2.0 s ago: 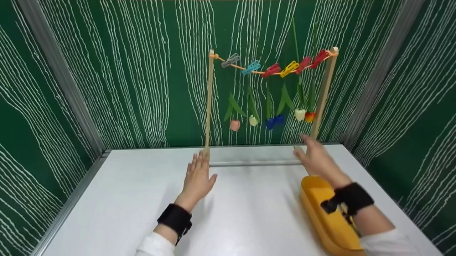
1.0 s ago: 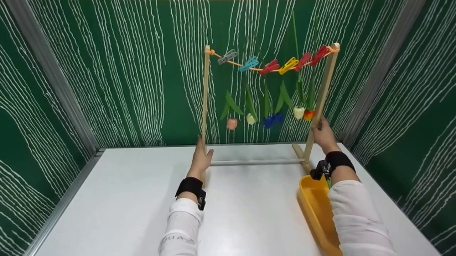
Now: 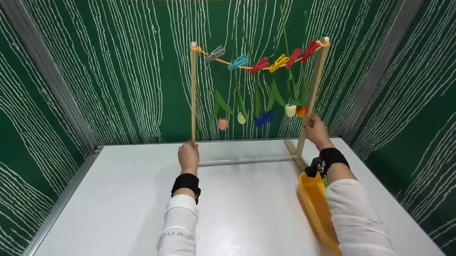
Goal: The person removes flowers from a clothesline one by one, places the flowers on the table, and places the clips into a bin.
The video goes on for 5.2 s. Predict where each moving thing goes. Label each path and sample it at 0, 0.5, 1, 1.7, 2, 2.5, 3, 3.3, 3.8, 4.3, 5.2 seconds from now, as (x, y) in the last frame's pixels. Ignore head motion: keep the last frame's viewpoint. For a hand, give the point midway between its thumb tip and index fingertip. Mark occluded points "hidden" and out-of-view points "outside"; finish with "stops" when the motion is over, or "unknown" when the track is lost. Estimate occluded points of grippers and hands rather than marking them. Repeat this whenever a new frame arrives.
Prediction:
wooden clothesline rack: (246, 161) (232, 164) (228, 169) (228, 180) (228, 187) (229, 196) (229, 203) (228, 206) (228, 208) stops
orange-yellow tulip: (303, 92) (285, 94) (284, 99) (286, 106) (290, 114) (293, 120) (298, 128) stops
white tulip with long stem: (291, 90) (272, 91) (269, 96) (271, 104) (275, 111) (277, 117) (280, 126) stops
blue tulip with spread leaves: (274, 92) (255, 93) (251, 98) (251, 106) (253, 114) (255, 120) (257, 129) stops
blue tulip with narrow leaves: (258, 100) (239, 102) (235, 107) (234, 115) (235, 123) (235, 129) (235, 138) stops
cream tulip with overlapping leaf: (239, 100) (220, 102) (214, 108) (211, 115) (211, 123) (210, 129) (209, 139) (208, 138) (208, 143) stops
pink tulip: (219, 100) (198, 101) (190, 107) (187, 115) (184, 123) (182, 131) (181, 141) (178, 140) (177, 145) stops
red clothespin: (310, 50) (290, 51) (288, 54) (293, 61) (297, 65) (302, 71) (306, 77) (307, 78) (308, 79) (306, 79) (304, 81)
light red clothespin: (294, 58) (273, 59) (269, 63) (273, 70) (275, 75) (279, 81) (282, 87) stops
yellow clothespin: (279, 63) (258, 64) (253, 68) (255, 76) (257, 80) (259, 87) (261, 93) stops
red clothespin: (260, 65) (239, 66) (231, 70) (232, 78) (232, 83) (232, 90) (232, 97) stops
light blue clothespin: (238, 62) (216, 63) (208, 68) (206, 74) (204, 79) (202, 86) (201, 93) stops
gray clothespin: (215, 53) (192, 55) (182, 59) (176, 66) (173, 70) (169, 77) (165, 82) (164, 84) stops
left hand: (206, 143) (188, 148) (182, 151) (177, 162) (175, 169) (172, 179) (170, 188) (168, 190) (168, 189) (188, 176) (314, 119)
right hand: (315, 115) (299, 121) (297, 128) (302, 138) (304, 144) (309, 153) (311, 161) (312, 162) (312, 163) (325, 141) (316, 75)

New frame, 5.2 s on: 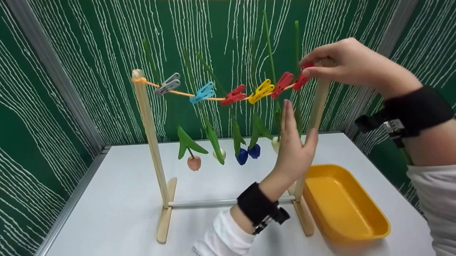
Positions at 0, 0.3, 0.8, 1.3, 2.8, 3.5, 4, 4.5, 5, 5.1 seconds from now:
orange-yellow tulip: (299, 121) (301, 124) (303, 124) (310, 134) (224, 213) (214, 229) (214, 232) (227, 231) stops
red clothespin: (304, 78) (303, 78) (305, 78) (305, 61) (341, 169) (334, 215) (333, 218) (331, 221) stops
left hand: (312, 113) (317, 112) (318, 117) (326, 131) (241, 213) (226, 230) (223, 233) (251, 204) (289, 140) (288, 129)
right hand: (313, 70) (312, 72) (314, 71) (321, 49) (351, 168) (338, 216) (337, 217) (337, 170) (314, 92) (305, 80)

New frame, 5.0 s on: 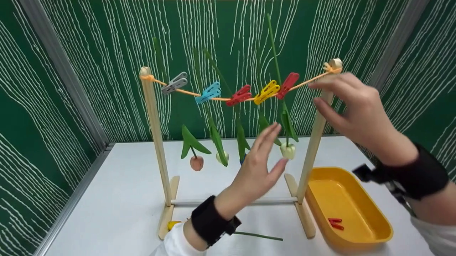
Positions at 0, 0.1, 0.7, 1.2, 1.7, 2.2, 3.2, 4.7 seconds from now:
white tulip with long stem: (286, 122) (286, 122) (283, 119) (282, 119) (283, 121) (286, 130) (251, 208) (222, 238)
light red clothespin: (288, 85) (288, 85) (287, 90) (288, 92) (288, 89) (291, 73) (370, 108) (339, 222)
left hand: (294, 141) (293, 131) (300, 112) (299, 113) (299, 114) (302, 128) (267, 207) (230, 237)
right hand: (321, 94) (313, 82) (297, 78) (299, 82) (302, 77) (309, 61) (391, 100) (344, 225)

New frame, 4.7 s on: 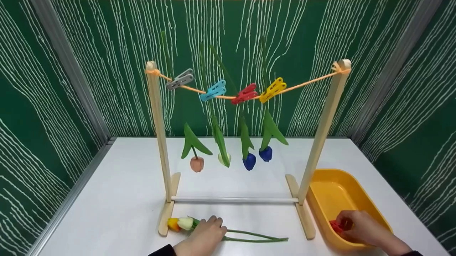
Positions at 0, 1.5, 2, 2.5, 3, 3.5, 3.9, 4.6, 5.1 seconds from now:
blue tulip with spread leaves: (269, 125) (269, 125) (270, 124) (266, 124) (262, 123) (266, 129) (260, 156) (225, 222) (217, 234)
yellow clothespin: (273, 90) (273, 90) (272, 92) (272, 92) (271, 91) (279, 64) (322, 58) (350, 173) (342, 219)
left hand: (229, 236) (279, 121) (286, 113) (284, 113) (283, 114) (285, 124) (278, 153) (248, 222) (236, 238)
right hand: (345, 228) (291, 82) (286, 84) (288, 85) (288, 83) (302, 60) (347, 59) (368, 173) (353, 216)

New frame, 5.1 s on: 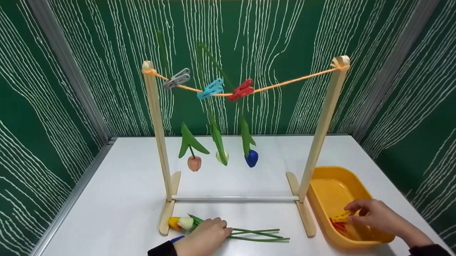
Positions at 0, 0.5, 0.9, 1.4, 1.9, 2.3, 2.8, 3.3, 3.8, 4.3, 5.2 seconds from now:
blue tulip with spread leaves: (217, 233) (220, 239) (212, 244) stops
blue tulip with narrow leaves: (246, 133) (246, 133) (246, 133) (246, 133) (240, 124) (235, 125) (238, 126) (244, 150) (227, 195) (218, 222) (217, 230)
yellow clothespin: (342, 216) (344, 224) (353, 233) stops
red clothespin: (241, 90) (241, 90) (241, 90) (241, 90) (241, 91) (241, 93) (241, 90) (267, 71) (339, 113) (343, 190) (338, 214)
left hand: (237, 237) (237, 242) (249, 217) (260, 143) (257, 111) (257, 116) (258, 120) (262, 150) (248, 195) (239, 221) (237, 231)
right hand: (354, 213) (355, 226) (349, 200) (296, 116) (253, 88) (257, 90) (260, 85) (289, 68) (360, 113) (359, 189) (345, 222)

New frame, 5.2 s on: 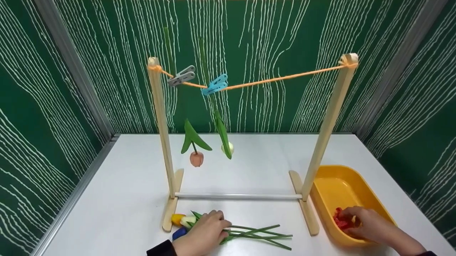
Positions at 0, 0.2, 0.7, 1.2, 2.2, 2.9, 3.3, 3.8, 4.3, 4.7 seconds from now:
cream tulip with overlapping leaf: (222, 129) (222, 129) (222, 129) (222, 129) (214, 119) (217, 130) (215, 152) (223, 195) (218, 222) (220, 226)
light blue clothespin: (215, 85) (215, 85) (215, 85) (215, 85) (215, 90) (228, 64) (290, 81) (360, 143) (341, 199) (337, 215)
left hand: (239, 229) (240, 211) (230, 148) (225, 107) (232, 108) (236, 125) (232, 150) (237, 194) (236, 221) (236, 229)
right hand: (349, 223) (346, 211) (315, 145) (244, 80) (229, 87) (247, 61) (312, 79) (373, 145) (351, 196) (344, 213)

